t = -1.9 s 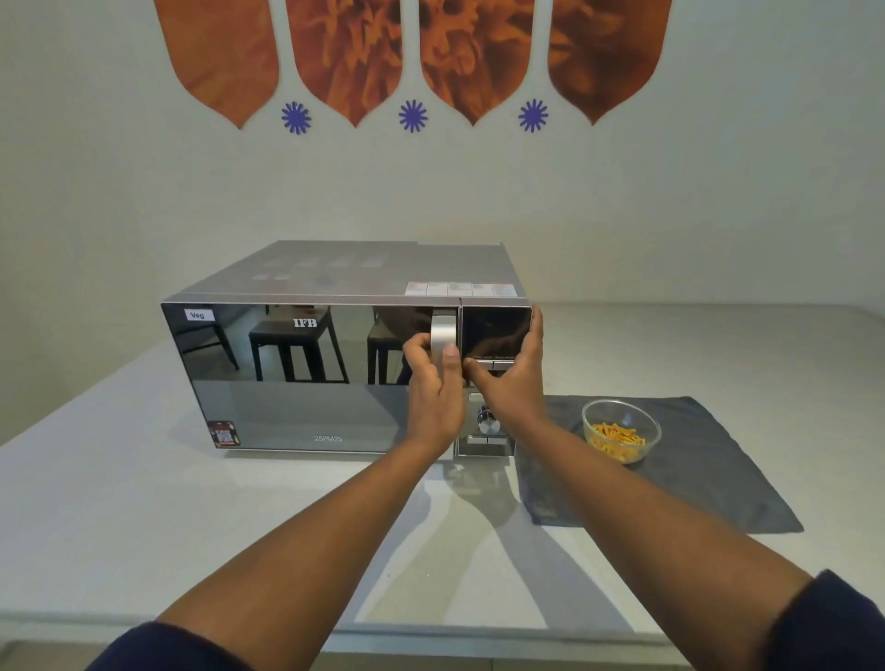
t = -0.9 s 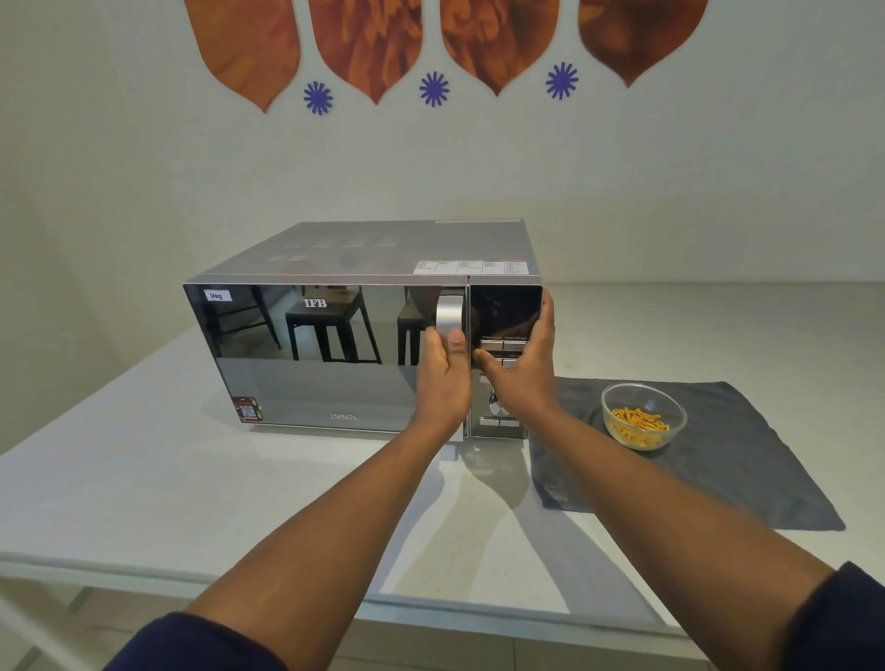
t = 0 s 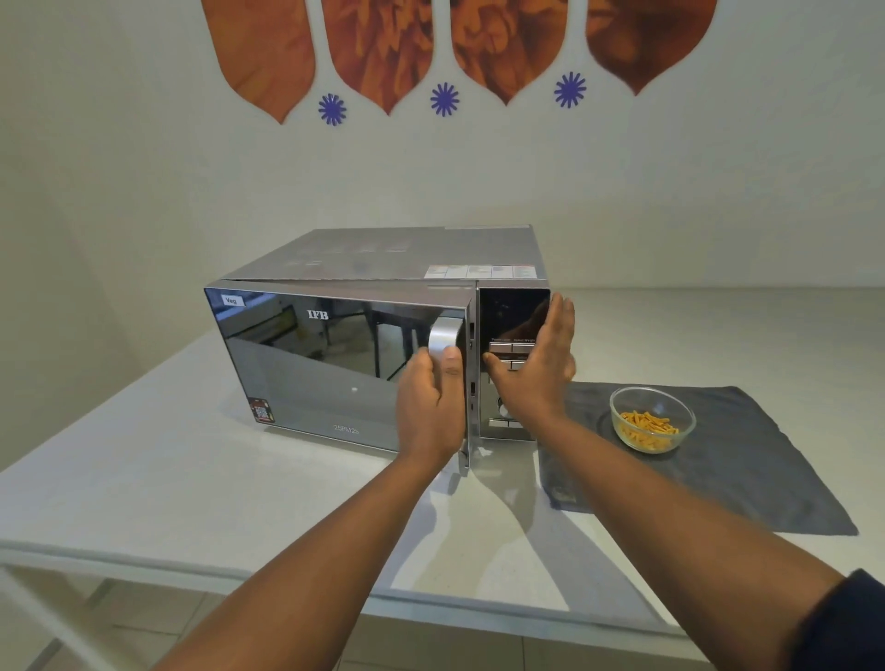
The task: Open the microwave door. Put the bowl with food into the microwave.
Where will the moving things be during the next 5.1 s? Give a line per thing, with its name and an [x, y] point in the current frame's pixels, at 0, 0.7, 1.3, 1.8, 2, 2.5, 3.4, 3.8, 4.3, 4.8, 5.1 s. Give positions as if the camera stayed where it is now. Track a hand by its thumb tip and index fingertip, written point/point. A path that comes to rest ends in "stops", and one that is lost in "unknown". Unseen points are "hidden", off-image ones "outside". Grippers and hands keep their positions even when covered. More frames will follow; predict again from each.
mirrored microwave door: [343, 374] [326, 406] [281, 434] [195, 460] [156, 462] [110, 475] [131, 440] stops
left hand: [452, 349]/[455, 367] [353, 300]/[358, 327] [271, 330]/[269, 334] [202, 330]/[203, 335] [181, 334]/[184, 322] [138, 343]/[159, 329] [349, 339]/[344, 291] [562, 366]/[566, 312] [619, 380]/[618, 376] [611, 386]/[631, 396] [611, 399]/[646, 406]
right hand: [484, 351]/[556, 296] [448, 396]/[431, 386] [427, 322]/[417, 266] [412, 325]/[412, 274] [411, 328]/[413, 276] [407, 329]/[412, 278] [451, 347]/[459, 282] [618, 365]/[655, 313] [714, 411]/[713, 413] [700, 423]/[673, 418] [706, 435]/[678, 428]

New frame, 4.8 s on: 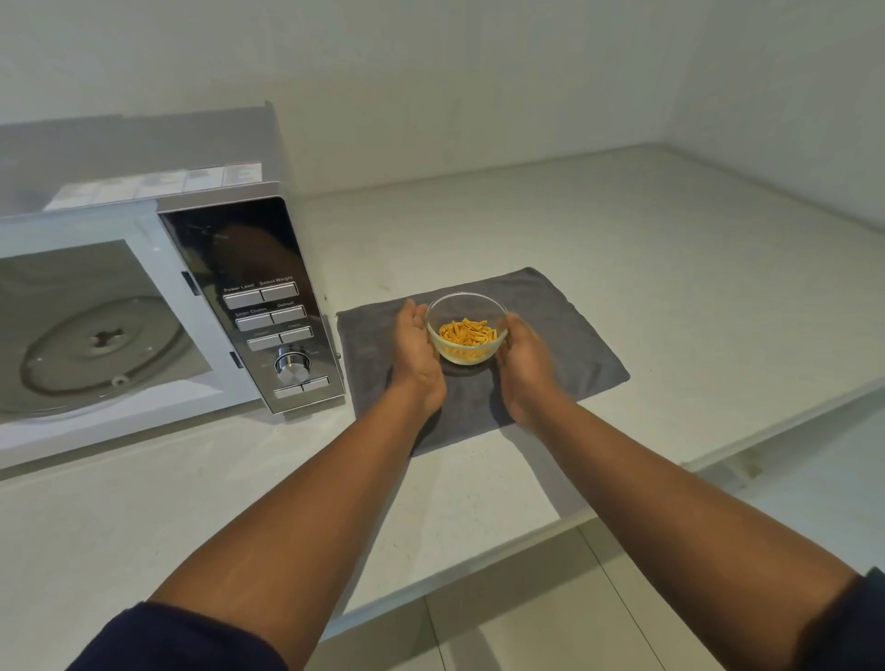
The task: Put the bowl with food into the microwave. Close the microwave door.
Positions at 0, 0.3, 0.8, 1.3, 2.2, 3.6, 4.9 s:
glass bowl of yellow food: [467, 331] [469, 346] [400, 417] [175, 480] [25, 344] outside outside
left hand: [413, 305]/[437, 308] [413, 324]/[450, 322] [350, 395]/[379, 383] [123, 476]/[160, 449] outside outside outside
right hand: [505, 320]/[481, 321] [511, 334]/[485, 335] [451, 399]/[428, 387] [245, 449]/[230, 424] [97, 311]/[89, 314] [52, 341]/[49, 328] [107, 250]/[140, 209]

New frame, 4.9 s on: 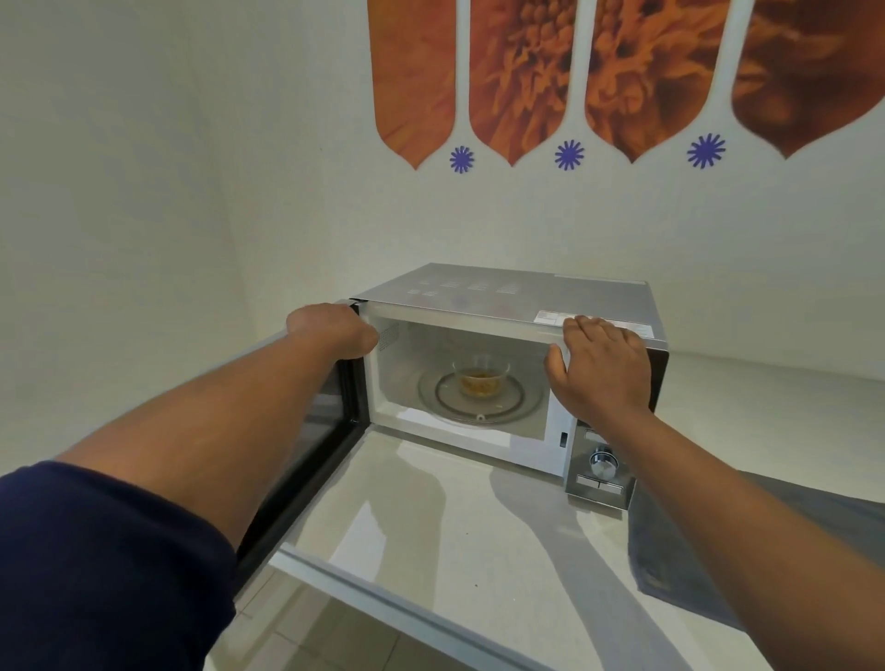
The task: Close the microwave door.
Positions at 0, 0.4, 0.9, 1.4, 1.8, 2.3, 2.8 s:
mirrored microwave door: [307, 436] [322, 449] [406, 431] [442, 402] [444, 391] stops
left hand: [353, 330]/[340, 335] [379, 316]/[366, 313] [405, 325]/[401, 342] [480, 315]/[470, 307] [557, 342]/[571, 315] [559, 336]/[572, 314] [558, 334]/[567, 305]
right hand: [558, 350]/[574, 333] [568, 337]/[574, 338] [572, 335]/[583, 361] [580, 327]/[579, 344] [585, 344]/[601, 323] [591, 339]/[594, 324] [589, 342]/[594, 330]

